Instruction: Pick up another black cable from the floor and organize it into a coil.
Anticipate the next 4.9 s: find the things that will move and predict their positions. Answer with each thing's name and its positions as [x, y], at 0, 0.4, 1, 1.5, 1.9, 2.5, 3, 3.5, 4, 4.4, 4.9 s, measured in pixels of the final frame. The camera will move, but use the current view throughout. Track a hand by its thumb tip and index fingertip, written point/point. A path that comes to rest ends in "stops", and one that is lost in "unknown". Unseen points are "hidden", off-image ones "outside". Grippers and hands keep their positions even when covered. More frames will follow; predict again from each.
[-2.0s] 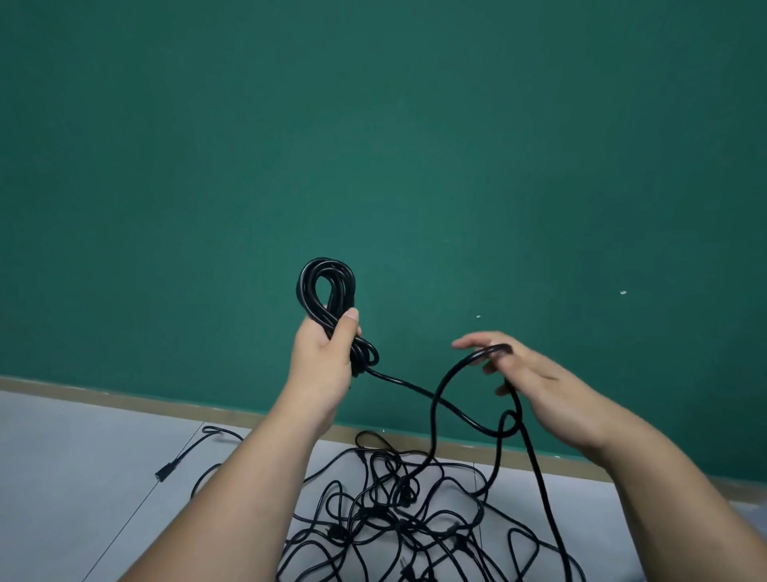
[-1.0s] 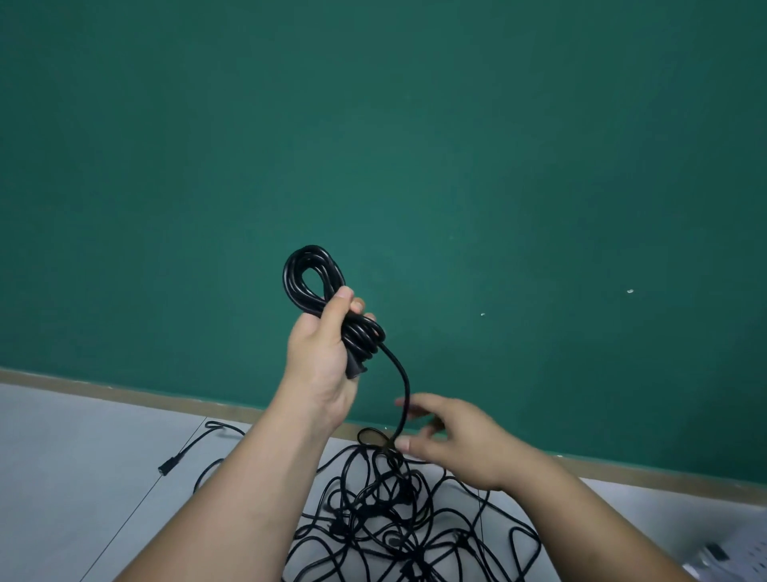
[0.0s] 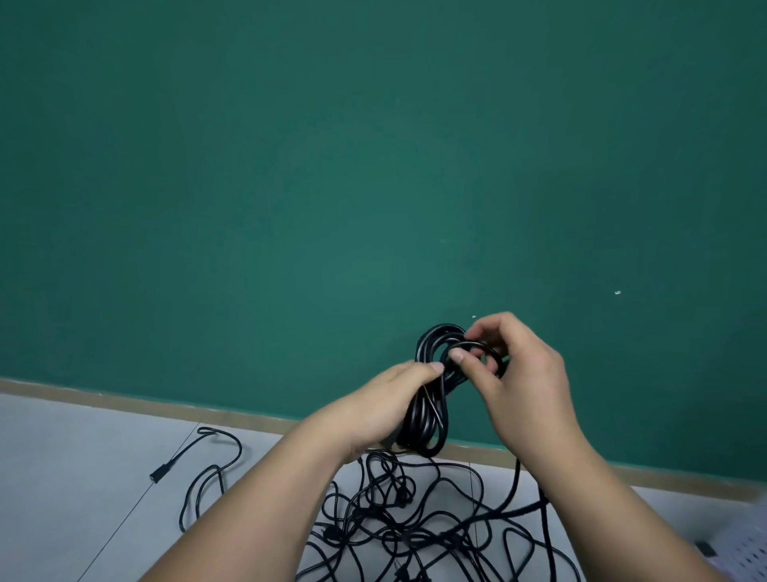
long black power cable: [434, 386] [411, 353] [408, 340] [424, 357] [371, 317] [293, 311] [418, 372] [448, 391] [431, 357] [438, 363] [440, 376]
left hand: [443, 361]/[457, 378] [426, 354]/[431, 369] [420, 345]/[432, 348] [435, 359]/[442, 360] [388, 310]/[392, 325] [310, 303]/[310, 306] [430, 373]/[440, 374] [457, 407]/[471, 403] [440, 362]/[450, 347] [450, 375]/[459, 349] [459, 388]/[455, 390]
right hand: [456, 355]/[470, 345] [436, 374]/[443, 382] [437, 349]/[429, 370] [435, 380]/[452, 386] [410, 432]/[411, 424] [422, 406]/[423, 415] [462, 344]/[462, 331] [467, 348]/[466, 336] [472, 339]/[455, 344] [475, 336]/[462, 331] [468, 338]/[472, 338]

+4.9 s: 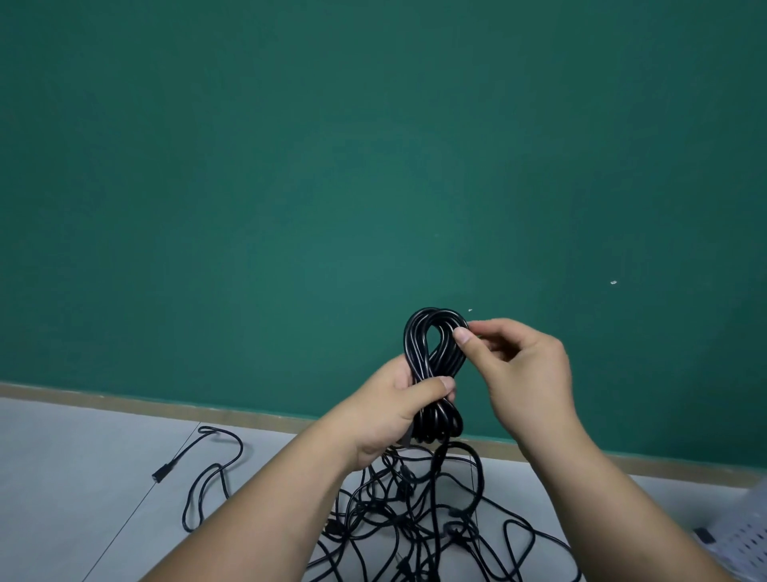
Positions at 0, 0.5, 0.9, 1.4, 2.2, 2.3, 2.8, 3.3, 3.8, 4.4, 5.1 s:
long black power cable: [433, 370] [355, 316] [293, 308] [330, 306] [387, 344] [409, 357] [438, 382] [413, 354] [434, 359] [435, 364] [451, 386]
left hand: [452, 381]/[448, 383] [373, 320]/[372, 327] [310, 305]/[309, 304] [352, 307]/[351, 309] [402, 348]/[408, 336] [419, 361]/[433, 351] [453, 387]/[461, 383] [428, 362]/[435, 353] [445, 369]/[453, 342] [456, 371]/[468, 360] [465, 409]/[468, 396]
right hand: [460, 330]/[465, 331] [435, 376]/[444, 404] [488, 399]/[499, 415] [404, 413]/[408, 427] [448, 342]/[445, 335] [445, 344]/[446, 330] [449, 352]/[461, 332] [455, 328]/[452, 324] [472, 319]/[469, 320] [467, 328]/[465, 329] [454, 330]/[447, 328]

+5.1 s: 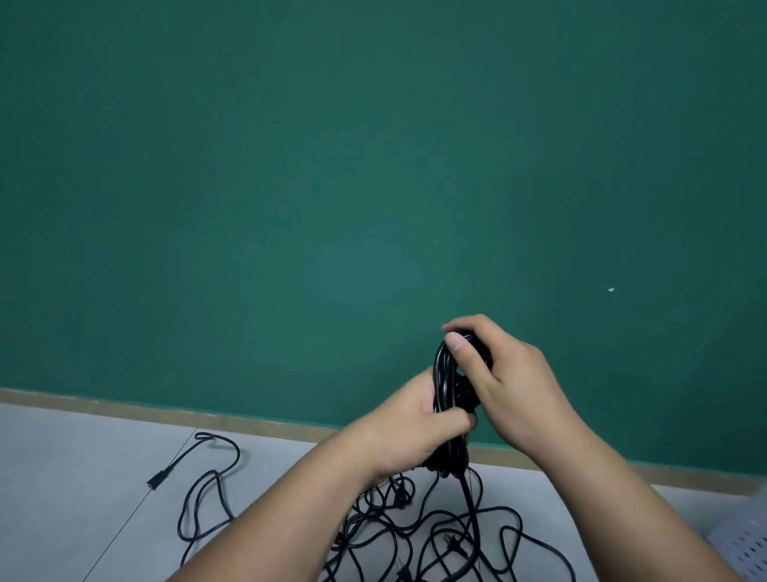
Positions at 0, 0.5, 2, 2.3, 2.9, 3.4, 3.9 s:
long black power cable: [452, 394] [451, 408] [407, 373] [428, 395] [420, 374] [428, 392] [427, 367]
left hand: [465, 417]/[469, 403] [467, 431]/[470, 414] [423, 383]/[434, 361] [440, 388]/[449, 394] [433, 388]/[425, 393] [444, 412]/[432, 402] [442, 386]/[456, 372]
right hand: [455, 338]/[447, 336] [446, 362]/[433, 358] [428, 384]/[427, 364] [441, 378]/[455, 351] [476, 358]/[466, 351] [481, 336]/[471, 327] [466, 345]/[456, 321]

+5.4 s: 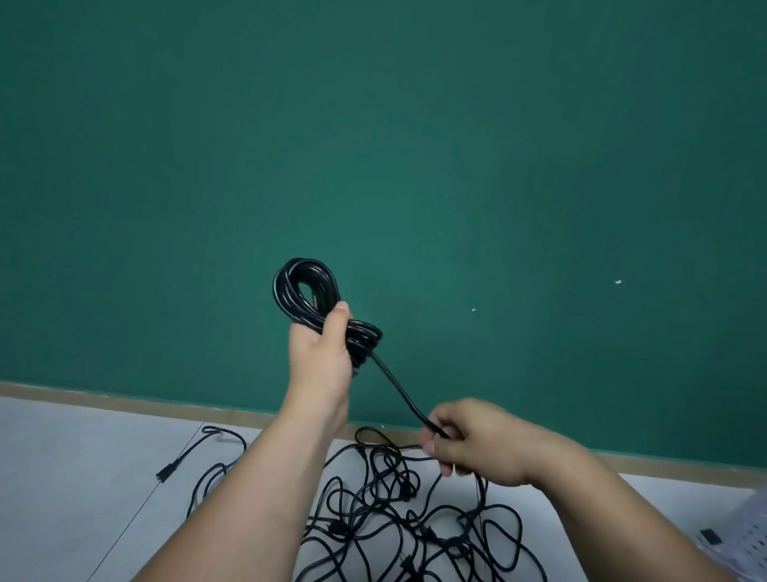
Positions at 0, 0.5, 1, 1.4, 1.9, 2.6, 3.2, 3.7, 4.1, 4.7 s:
long black power cable: [324, 312] [412, 362] [432, 394] [410, 358] [447, 378] [427, 366] [438, 374] [450, 386] [400, 337] [311, 310]
left hand: [343, 305]/[346, 310] [425, 366]/[439, 360] [452, 405]/[450, 406] [426, 380]/[419, 378] [452, 404]/[449, 394] [439, 390]/[441, 382] [454, 394]/[467, 389] [468, 412]/[470, 400] [427, 346]/[425, 345] [334, 311]/[313, 292]
right hand: [424, 440]/[428, 447] [438, 366]/[444, 349] [432, 388]/[479, 360] [470, 346]/[467, 346] [490, 321]/[474, 325] [466, 332]/[453, 320] [470, 326]/[464, 326] [474, 328]/[463, 333] [457, 345]/[423, 363] [430, 404]/[428, 412]

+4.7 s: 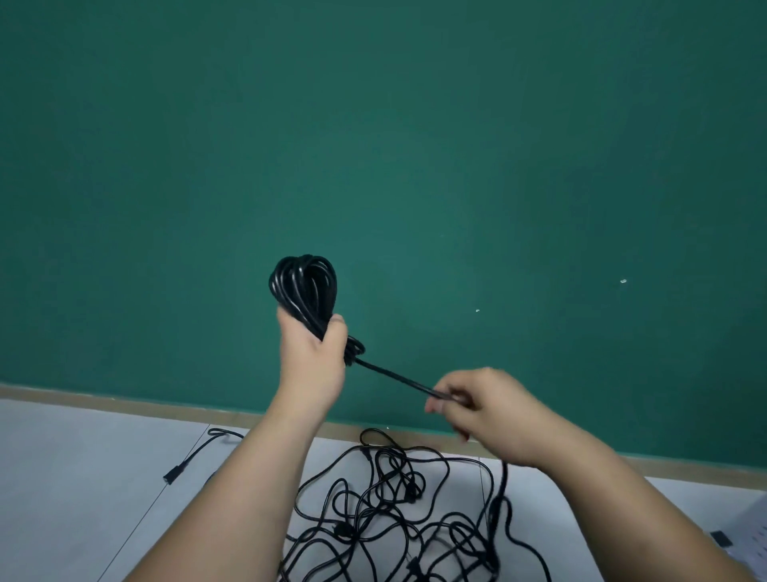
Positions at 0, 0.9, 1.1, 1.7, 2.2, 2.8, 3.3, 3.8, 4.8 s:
long black power cable: [315, 312] [436, 386] [443, 390] [430, 388] [420, 359] [421, 350] [428, 359] [457, 401] [315, 307]
left hand: [338, 313]/[317, 294] [462, 367]/[465, 381] [459, 409]/[460, 397] [438, 410]/[438, 403] [432, 377]/[437, 369] [437, 368]/[455, 357] [441, 374]/[454, 374] [481, 418]/[480, 406] [337, 303]/[339, 310]
right hand: [434, 406]/[432, 414] [449, 352]/[464, 333] [445, 367]/[477, 348] [484, 321]/[481, 310] [478, 334]/[469, 319] [461, 343]/[455, 322] [464, 348]/[452, 324] [472, 327]/[449, 338] [437, 412]/[433, 409]

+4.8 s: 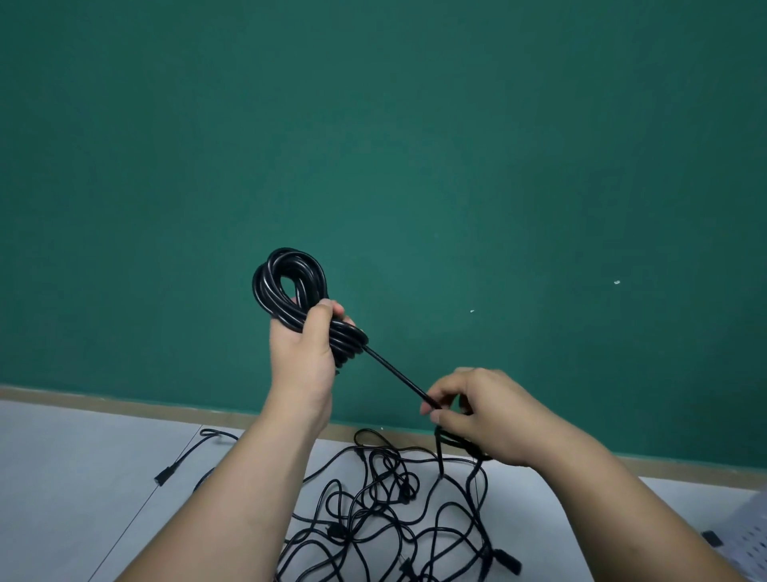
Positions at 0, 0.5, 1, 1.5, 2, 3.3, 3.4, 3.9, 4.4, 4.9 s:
long black power cable: [307, 306] [292, 311] [332, 311] [320, 314] [347, 333] [458, 427] [452, 420] [404, 378] [404, 376] [406, 382]
left hand: [329, 303]/[331, 310] [319, 308]/[320, 312] [351, 305]/[353, 309] [338, 300]/[341, 306] [371, 333]/[357, 312] [454, 459]/[458, 440] [452, 445]/[456, 431] [421, 386]/[408, 376] [420, 378]/[402, 367] [416, 410]/[399, 386]
right hand: [430, 413]/[425, 409] [469, 359]/[520, 395] [387, 432]/[386, 399] [388, 419]/[381, 406] [439, 359]/[430, 360] [460, 367]/[461, 382] [451, 387]/[446, 391] [428, 396]/[426, 421] [439, 407]/[444, 420] [417, 405]/[428, 407]

